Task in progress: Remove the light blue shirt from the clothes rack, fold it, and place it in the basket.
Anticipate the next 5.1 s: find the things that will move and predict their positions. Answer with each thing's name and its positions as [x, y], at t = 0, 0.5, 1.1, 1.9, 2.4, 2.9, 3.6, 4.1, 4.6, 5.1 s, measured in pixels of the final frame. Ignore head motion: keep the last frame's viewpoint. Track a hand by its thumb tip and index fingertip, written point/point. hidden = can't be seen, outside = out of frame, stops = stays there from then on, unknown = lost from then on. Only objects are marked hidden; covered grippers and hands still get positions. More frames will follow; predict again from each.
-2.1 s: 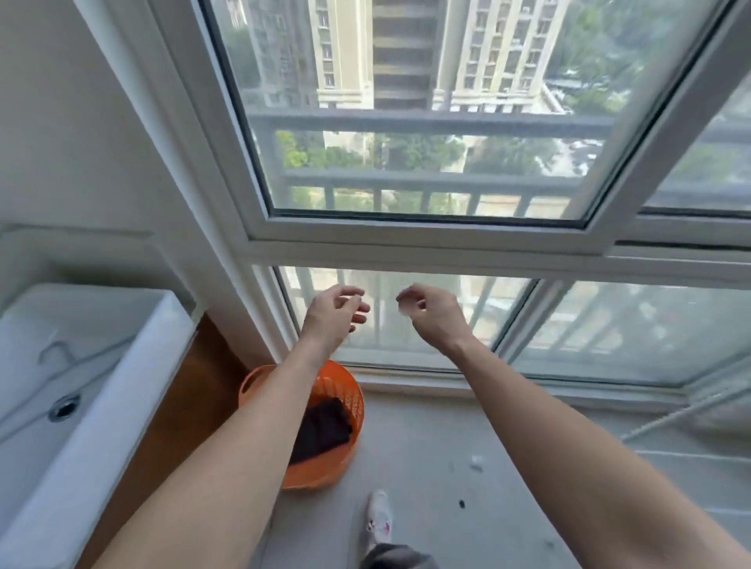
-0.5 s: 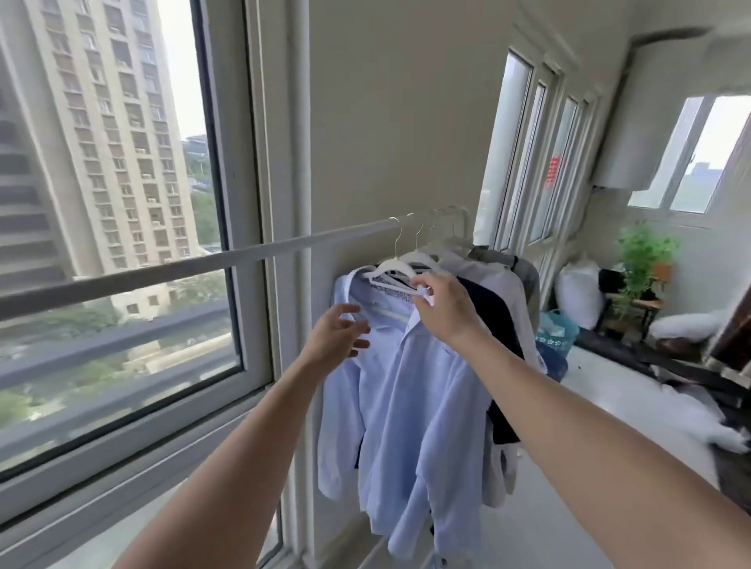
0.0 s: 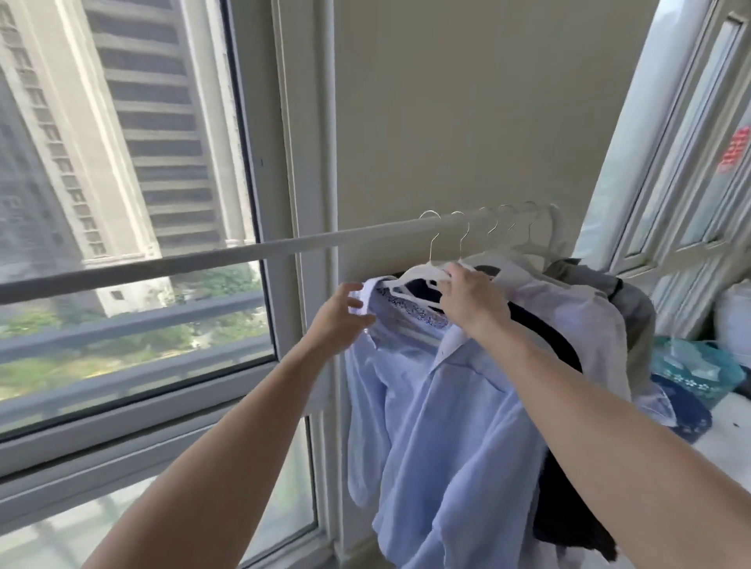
light blue shirt: [446, 428] [392, 429] outside hidden hidden hidden hidden hidden hidden hidden
white plastic hanger: [425, 286] [352, 340] hidden hidden hidden hidden hidden hidden hidden hidden
left hand: [373, 320]/[363, 291] [226, 390]/[236, 382] unknown
right hand: [447, 280]/[449, 275] [339, 320]/[366, 326] unknown

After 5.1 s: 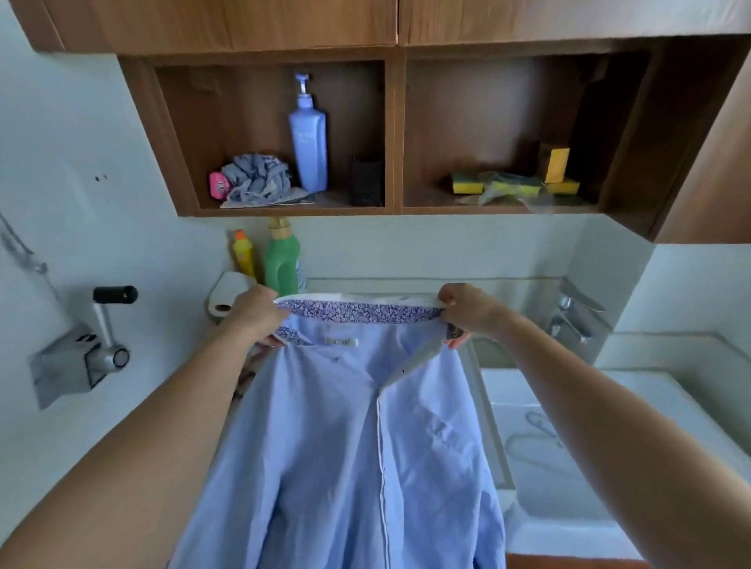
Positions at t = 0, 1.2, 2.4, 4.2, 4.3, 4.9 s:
light blue shirt: [358, 452] [382, 370] [385, 372] [385, 368] stops
left hand: [285, 310]/[283, 314] [361, 319]/[356, 304] [369, 337]/[358, 330] unknown
right hand: [457, 313]/[442, 314] [406, 312]/[414, 296] [412, 303]/[415, 293] [439, 300]/[442, 298] [464, 306]/[467, 297] [461, 315]/[455, 299]

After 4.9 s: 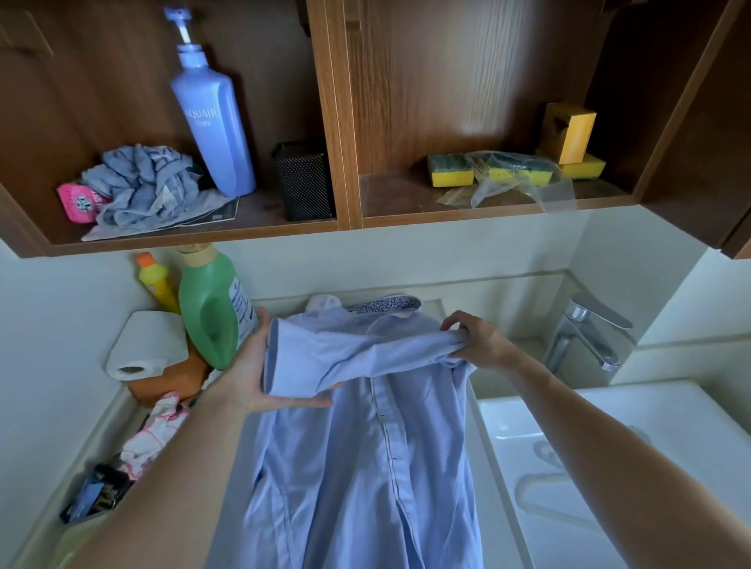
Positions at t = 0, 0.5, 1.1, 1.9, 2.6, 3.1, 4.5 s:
light blue shirt: [364, 446] [362, 452] [360, 443] [352, 438] [360, 426] [354, 427] [363, 437]
left hand: [274, 311]/[322, 337] [309, 381]/[322, 375] [284, 384]/[272, 366] [300, 254]/[310, 251] [275, 227]/[273, 222] [227, 318]/[244, 303] [268, 385]/[268, 398]
right hand: [454, 354]/[445, 333] [453, 381]/[448, 367] [435, 343]/[438, 350] [448, 386]/[442, 350] [475, 328]/[487, 336] [444, 290]/[459, 305] [449, 380]/[446, 355]

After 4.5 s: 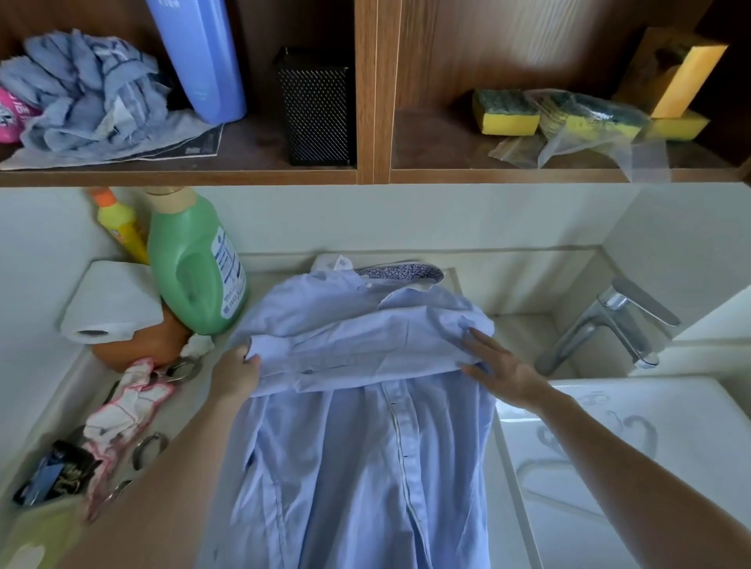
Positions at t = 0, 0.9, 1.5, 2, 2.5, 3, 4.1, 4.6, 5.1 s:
light blue shirt: [364, 422] [355, 477] [326, 543] outside outside outside [362, 476] [359, 422] [335, 428]
left hand: [258, 358]/[257, 373] [344, 484]/[330, 439] outside outside outside outside [354, 478]/[334, 443] [367, 394]/[351, 371] [234, 442]/[218, 409]
right hand: [464, 367]/[461, 337] [408, 437]/[401, 397] outside outside outside outside [418, 339]/[427, 330] [426, 279]/[426, 271] [355, 369]/[356, 340]

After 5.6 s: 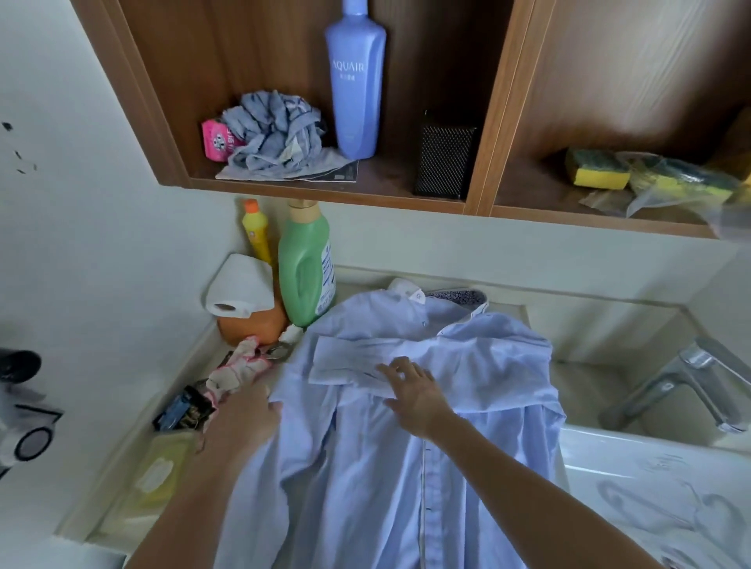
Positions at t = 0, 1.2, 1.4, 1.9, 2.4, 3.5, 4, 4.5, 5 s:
light blue shirt: [393, 434] [408, 424] [407, 424] [409, 414] [437, 420] [427, 416] [423, 414] [421, 402] [426, 394]
left hand: [272, 398]/[265, 400] [314, 267]/[312, 239] [324, 320]/[326, 303] [278, 275]/[274, 294] [349, 323]/[364, 295] [389, 407]/[371, 340] [379, 363]/[366, 346] [382, 301]/[373, 283] [401, 288]/[394, 293]
right hand: [383, 400]/[379, 370] [360, 259]/[353, 262] [369, 222]/[356, 223] [401, 259]/[403, 260] [543, 335]/[549, 337] [449, 376]/[452, 357] [477, 367]/[486, 351] [476, 290]/[481, 289] [480, 302]/[473, 305]

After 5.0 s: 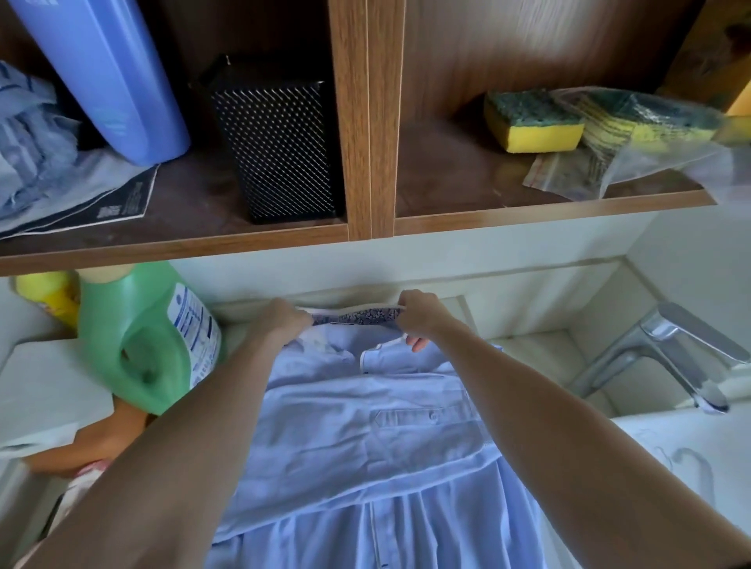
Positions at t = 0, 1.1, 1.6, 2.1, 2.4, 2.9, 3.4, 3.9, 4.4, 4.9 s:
light blue shirt: [370, 458] [385, 560] [383, 532] [387, 537] [386, 545] outside outside [385, 541] [385, 527] [385, 547]
left hand: [308, 318]/[301, 327] [292, 491]/[271, 500] [222, 457]/[219, 468] [214, 480]/[222, 491] [224, 466]/[231, 488] [302, 485]/[269, 454] [312, 462]/[322, 462] [247, 469]/[234, 397] [214, 421]/[195, 396] [212, 515]/[216, 516]
right hand: [412, 315]/[404, 319] [469, 434]/[495, 437] [482, 389]/[480, 410] [534, 383]/[524, 401] [524, 381]/[542, 394] [426, 460]/[442, 454] [428, 425]/[424, 435] [456, 390]/[456, 357] [480, 358]/[482, 339] [502, 445]/[510, 447]

